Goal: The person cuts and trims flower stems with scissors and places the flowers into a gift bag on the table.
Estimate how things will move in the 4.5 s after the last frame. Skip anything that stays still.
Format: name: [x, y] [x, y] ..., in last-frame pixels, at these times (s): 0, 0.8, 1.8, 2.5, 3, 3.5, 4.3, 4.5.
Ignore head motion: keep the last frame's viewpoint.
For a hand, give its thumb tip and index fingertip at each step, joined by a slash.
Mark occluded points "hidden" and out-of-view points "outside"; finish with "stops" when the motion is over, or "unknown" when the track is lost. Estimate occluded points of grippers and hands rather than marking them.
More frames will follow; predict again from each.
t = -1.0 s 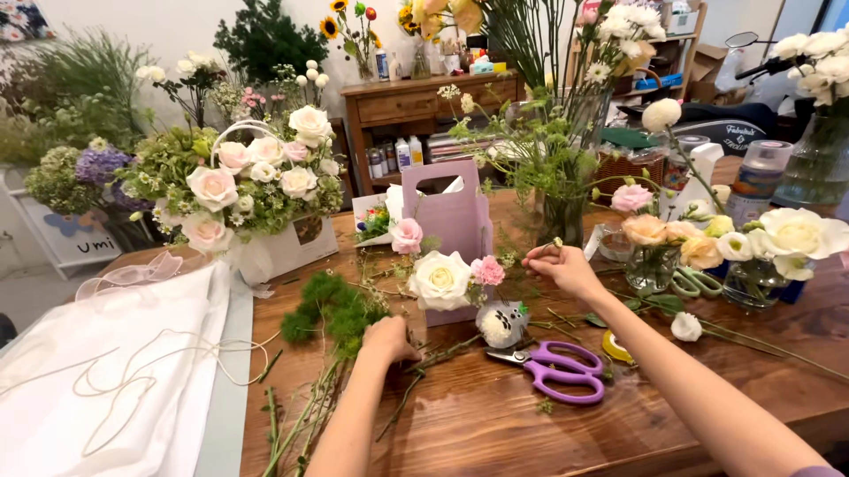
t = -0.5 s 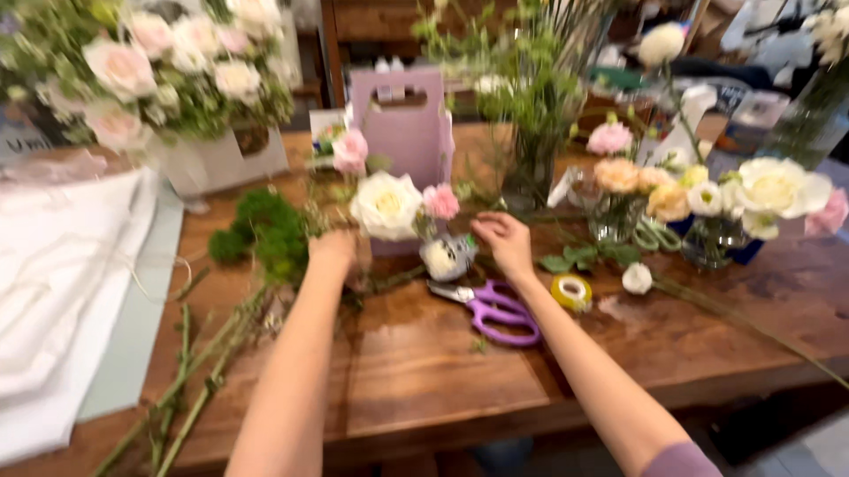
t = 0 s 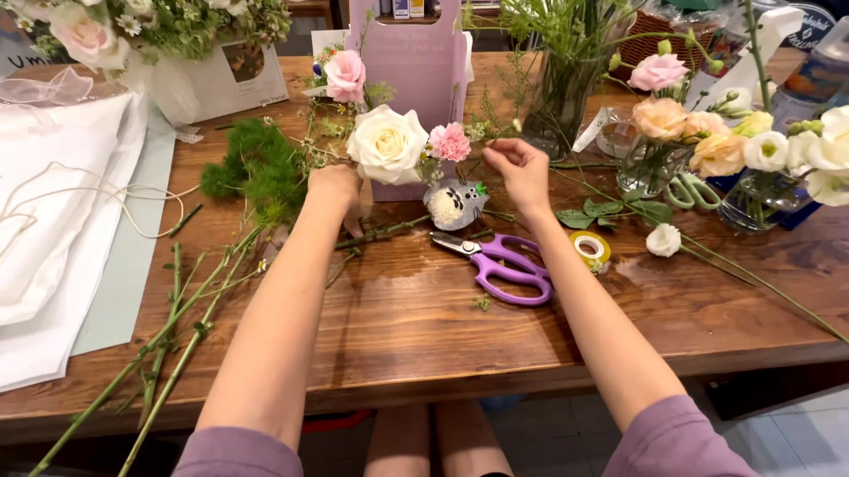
short green stem with small pale bud: [505, 133] [500, 127] [496, 147] [517, 138] [515, 134] [493, 143] stops
left hand: [359, 194]/[357, 194] [356, 224]/[348, 199] [358, 200]/[352, 194] [370, 205]/[362, 187] [366, 204]/[356, 186] [376, 206]/[364, 187] stops
right hand: [480, 151]/[488, 139] [479, 145]/[485, 136] [473, 165]/[477, 153] [495, 144]/[499, 137] [493, 141]/[496, 133] [475, 156]/[473, 149] [473, 152]/[479, 144] [467, 153]/[468, 149]

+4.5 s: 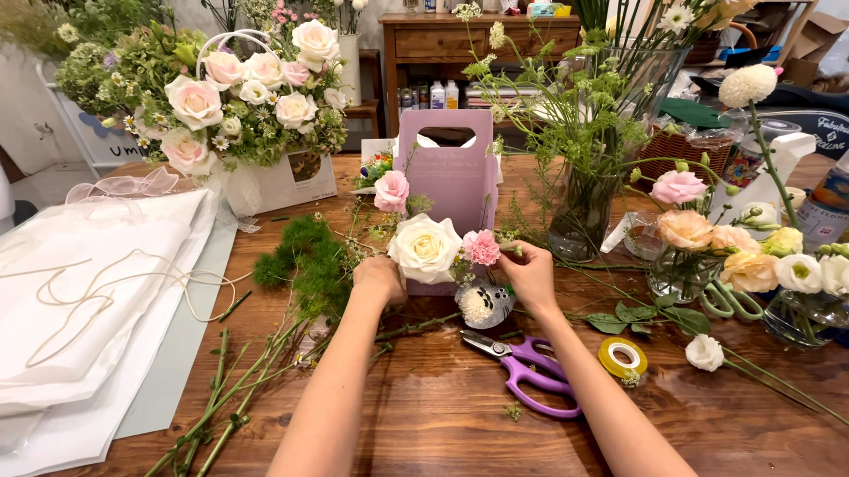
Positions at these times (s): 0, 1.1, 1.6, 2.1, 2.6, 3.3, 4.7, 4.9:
left hand: [404, 298]/[390, 280] [400, 298]/[389, 281] [431, 177]/[438, 171] [463, 234]/[468, 235] [464, 233]/[476, 239] [458, 237]/[469, 237] [463, 242]/[469, 241] [463, 243]/[468, 241]
right hand: [490, 253]/[491, 251] [494, 261]/[490, 256] [493, 257]/[498, 254] [492, 260]/[499, 255] [485, 261]/[489, 252] [487, 253]/[488, 256] [494, 264]/[498, 252] [493, 272]/[497, 255]

